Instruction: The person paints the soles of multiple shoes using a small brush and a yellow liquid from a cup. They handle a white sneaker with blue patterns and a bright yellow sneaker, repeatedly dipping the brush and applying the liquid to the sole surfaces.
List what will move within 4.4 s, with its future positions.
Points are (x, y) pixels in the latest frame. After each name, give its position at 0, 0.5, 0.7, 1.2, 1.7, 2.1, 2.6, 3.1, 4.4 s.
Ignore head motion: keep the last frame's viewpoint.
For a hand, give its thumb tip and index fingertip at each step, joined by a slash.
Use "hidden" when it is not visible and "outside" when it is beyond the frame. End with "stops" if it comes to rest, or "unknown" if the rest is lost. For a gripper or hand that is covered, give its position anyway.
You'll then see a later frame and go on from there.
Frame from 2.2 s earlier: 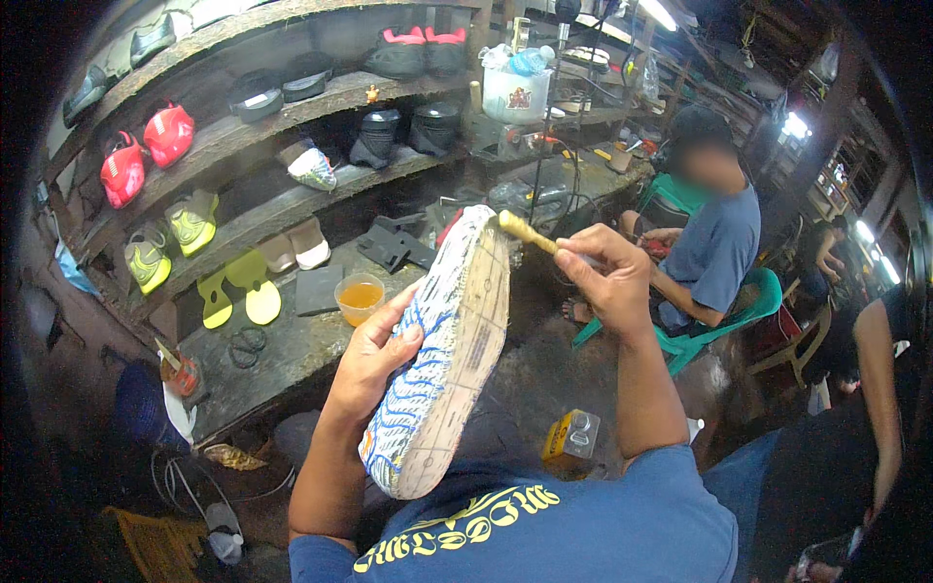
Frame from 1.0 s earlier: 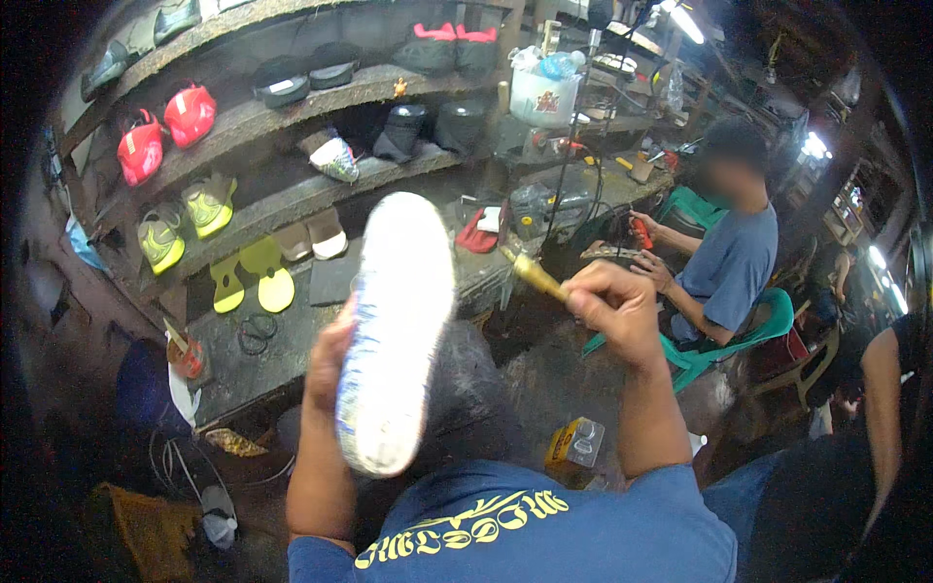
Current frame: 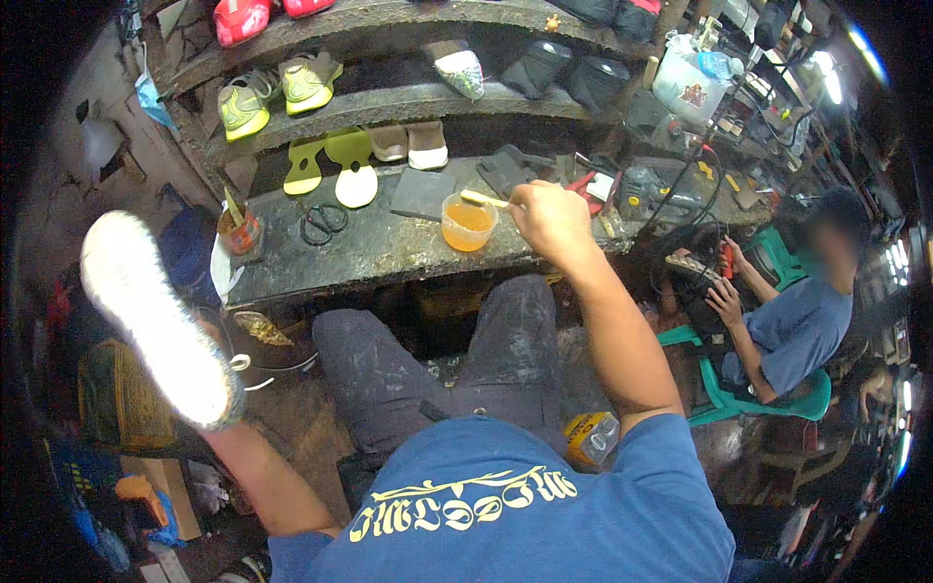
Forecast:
white sneaker with blue patterns: (160, 318) (320, 298) (287, 292) hidden hidden (134, 403) (391, 311) (421, 330) (442, 343)
small yellow brush: (493, 203) (495, 212) (510, 206) (526, 174) (543, 143) (496, 196) (516, 216) (498, 284) (542, 276)
left hand: (158, 312)/(144, 277) (278, 302)/(296, 278) (250, 324)/(252, 288) unknown
right hand: (511, 210)/(517, 205) (519, 219)/(524, 216) (532, 220)/(533, 216) (536, 160)/(535, 152) (538, 181)/(538, 166) (516, 214)/(514, 213) (532, 242)/(530, 247) (525, 297)/(521, 279) (555, 294)/(558, 278)

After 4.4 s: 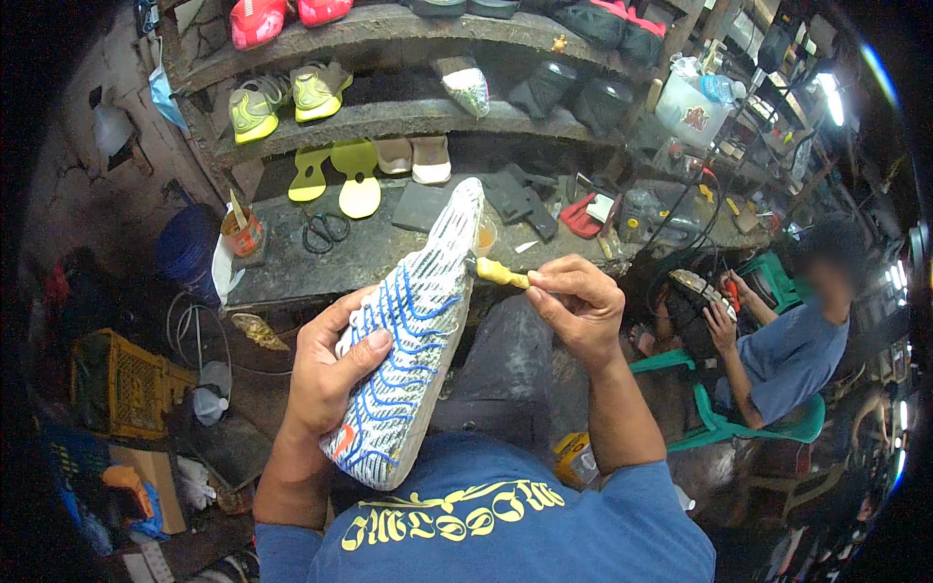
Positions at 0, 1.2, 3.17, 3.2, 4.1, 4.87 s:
white sneaker with blue patterns: (411, 338) (404, 337) (438, 315) (438, 315) (465, 342) (445, 351)
small yellow brush: (516, 278) (500, 295) (540, 299) (539, 300) (561, 312) (559, 265)
left hand: (388, 337)/(388, 290) (384, 325)/(389, 283) (391, 296)/(416, 272) (392, 298)/(416, 273) (448, 324)/(463, 294) (433, 345)/(433, 298)
right hand: (529, 296)/(531, 280) (522, 310)/(525, 298) (562, 321)/(567, 303) (565, 320)/(569, 304) (572, 308)/(577, 292) (568, 283)/(571, 265)

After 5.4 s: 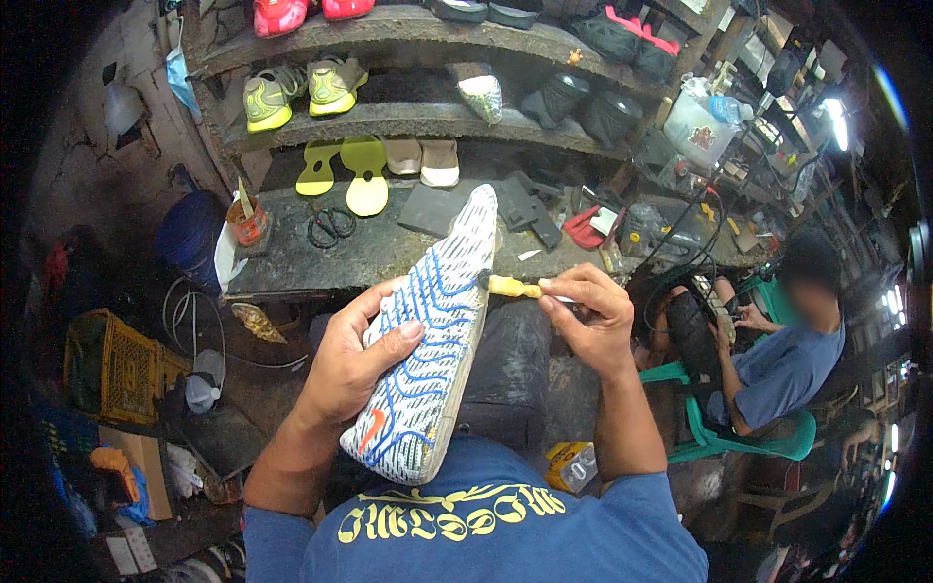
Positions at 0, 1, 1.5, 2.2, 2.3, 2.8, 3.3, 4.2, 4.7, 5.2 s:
white sneaker with blue patterns: (429, 341) (422, 330) (422, 321) (413, 322) (406, 320) (325, 295) (342, 289) (383, 298) (382, 300) (390, 297)
small yellow brush: (525, 289) (504, 307) (510, 327) (477, 357) (501, 273) (499, 227) (496, 246) (481, 289) (461, 334) (462, 337)
left hand: (421, 325)/(426, 285) (413, 316)/(417, 275) (407, 309)/(406, 265) (391, 306)/(394, 270) (369, 302)/(384, 271) (266, 314)/(314, 291) (320, 308)/(317, 263) (368, 366)/(366, 283) (366, 364)/(364, 278) (368, 364)/(369, 271)
right hand: (543, 303)/(544, 284) (530, 317)/(528, 300) (535, 332)/(531, 311) (505, 347)/(501, 332) (518, 298)/(519, 284) (521, 230)/(522, 229) (521, 256)/(523, 255) (502, 300)/(504, 279) (490, 333)/(483, 315) (470, 330)/(476, 308)

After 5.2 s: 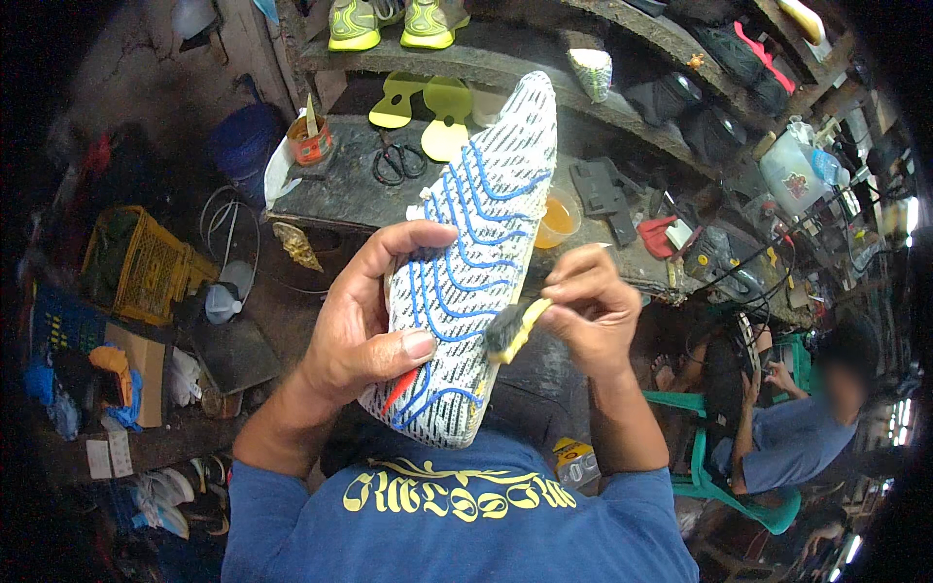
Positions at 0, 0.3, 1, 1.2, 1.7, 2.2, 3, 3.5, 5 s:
white sneaker with blue patterns: (466, 265) (454, 261) (426, 255) (421, 256) (431, 266) (405, 264) (402, 287) (349, 229) (370, 284)
small yellow brush: (525, 324) (567, 308) (518, 324) (516, 330) (520, 319) (491, 293) (477, 288) (461, 257) (481, 285)
left hand: (425, 342)/(445, 227) (416, 339)/(436, 222) (409, 291)/(420, 199) (404, 281)/(415, 197) (404, 270)/(423, 203) (387, 254)/(403, 208) (380, 247)/(402, 240) (333, 304)/(296, 193) (399, 342)/(344, 266)
right hand: (535, 318)/(549, 297) (563, 322)/(573, 295) (540, 329)/(543, 310) (538, 332)/(542, 313) (521, 311)/(533, 285) (516, 299)/(515, 279) (500, 291)/(499, 269) (479, 274)/(482, 253) (504, 295)/(507, 274)

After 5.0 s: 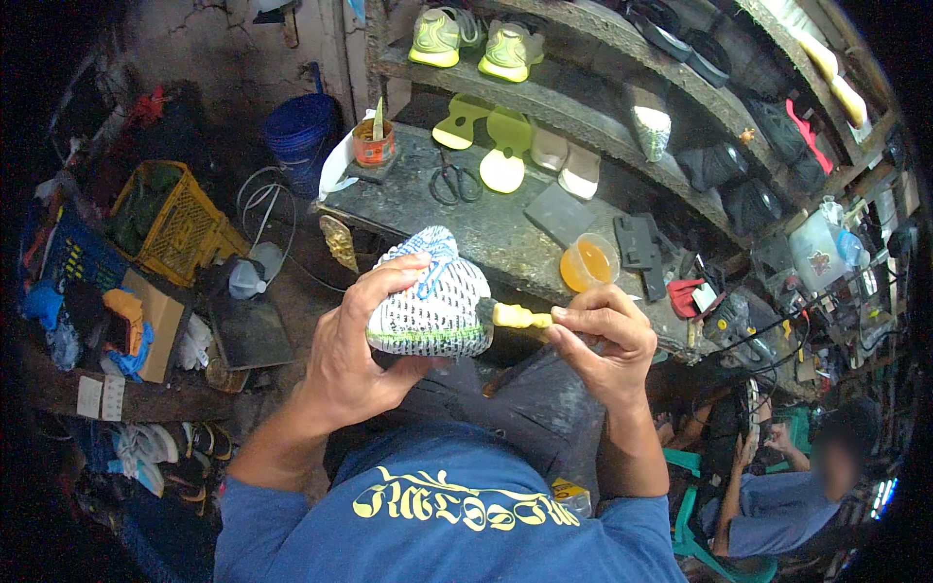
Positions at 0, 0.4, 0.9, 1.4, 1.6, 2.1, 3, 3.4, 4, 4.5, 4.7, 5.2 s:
white sneaker with blue patterns: (432, 297) (436, 314) (436, 323) (430, 316) (427, 314) (434, 316) (452, 312) (440, 312) (446, 307) (360, 243) (329, 232) (302, 272)
small yellow brush: (529, 318) (528, 323) (527, 326) (530, 323) (541, 315) (529, 324) (537, 307) (552, 296) (538, 306) (616, 254) (599, 256) (610, 269)
left hand: (444, 357)/(414, 276) (446, 366)/(425, 273) (448, 377)/(422, 274) (439, 371)/(411, 262) (438, 370)/(411, 259) (442, 368)/(413, 253) (454, 319)/(440, 209) (447, 321)/(429, 210) (459, 286)/(440, 212) (352, 286)/(361, 205) (304, 269)/(308, 197) (225, 175)/(241, 160)
right hand: (548, 331)/(556, 312) (551, 332)/(559, 316) (552, 336)/(558, 317) (554, 333)/(563, 310) (560, 329)/(572, 308) (553, 333)/(562, 312) (546, 304)/(565, 289) (566, 315)/(579, 294) (553, 314)/(570, 295) (638, 274)/(640, 271) (624, 268)/(625, 268) (626, 286)/(630, 284)

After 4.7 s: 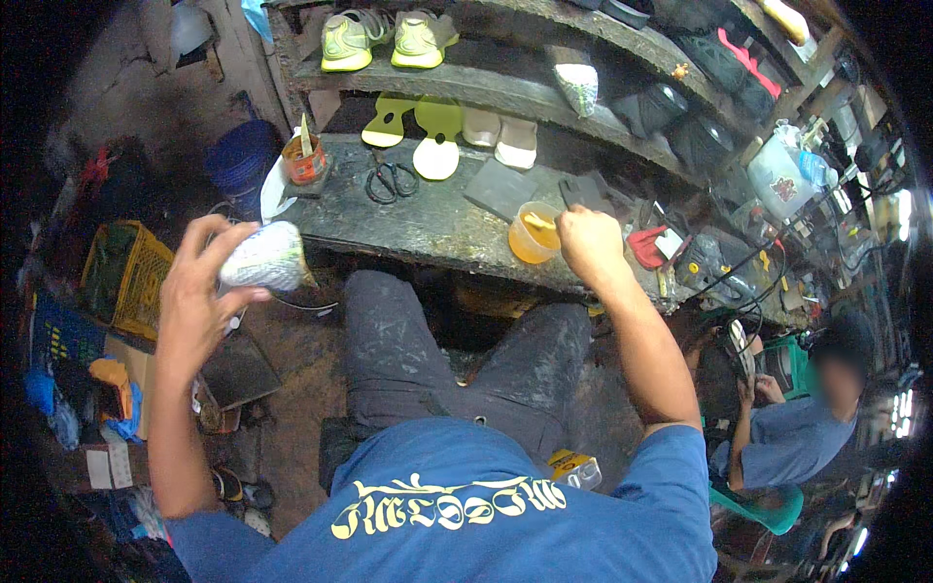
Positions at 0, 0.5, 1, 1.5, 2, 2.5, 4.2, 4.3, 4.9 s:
white sneaker with blue patterns: (265, 259) (258, 301) (342, 313) (379, 312) (381, 313) (387, 315) (391, 300) stops
small yellow brush: (545, 223) (560, 234) (551, 241) (501, 267) (515, 261) (504, 270) (461, 295) (462, 295) (461, 277)
left hand: (251, 300)/(239, 231) (167, 227)/(181, 208) (335, 196)/(349, 197) (388, 200)/(402, 188) (399, 222)/(411, 194) (408, 214)/(415, 189) (400, 167)/(407, 160) (399, 167)/(408, 161) (393, 161)/(402, 159)
right hand: (574, 230)/(575, 229) (580, 248)/(584, 245) (572, 259)/(570, 257) (518, 294)/(517, 272) (531, 286)/(535, 267) (525, 288)/(529, 269) (494, 292)/(492, 274) (493, 294)/(490, 277) (490, 284)/(490, 267)

